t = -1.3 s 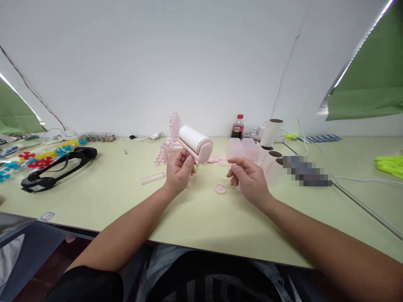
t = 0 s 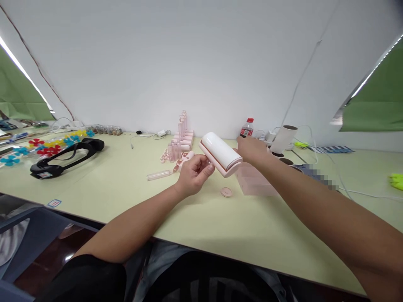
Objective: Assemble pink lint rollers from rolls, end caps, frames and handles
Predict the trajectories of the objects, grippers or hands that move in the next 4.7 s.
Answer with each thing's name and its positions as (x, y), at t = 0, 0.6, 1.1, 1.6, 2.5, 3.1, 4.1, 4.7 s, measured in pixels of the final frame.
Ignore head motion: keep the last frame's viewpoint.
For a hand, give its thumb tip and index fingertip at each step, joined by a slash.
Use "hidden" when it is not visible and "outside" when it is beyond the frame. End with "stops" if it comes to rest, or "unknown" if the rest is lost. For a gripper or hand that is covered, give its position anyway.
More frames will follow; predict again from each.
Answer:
pink lint roller with white roll: (221, 154) (223, 155) (224, 156) (234, 173) (233, 173) stops
translucent pink roller cover: hidden hidden (245, 135) (250, 159) (241, 166) (238, 168) (234, 171) (233, 171)
left hand: (214, 166)/(210, 167) (216, 168)/(210, 170) (216, 169)/(211, 170) (223, 182)/(218, 180) stops
right hand: (234, 149)/(239, 145) (236, 151)/(239, 146) (234, 145)/(234, 136) (262, 162)/(258, 152) (254, 170)/(249, 159) (248, 172)/(243, 162) (242, 175)/(237, 164) (242, 174)/(237, 164)

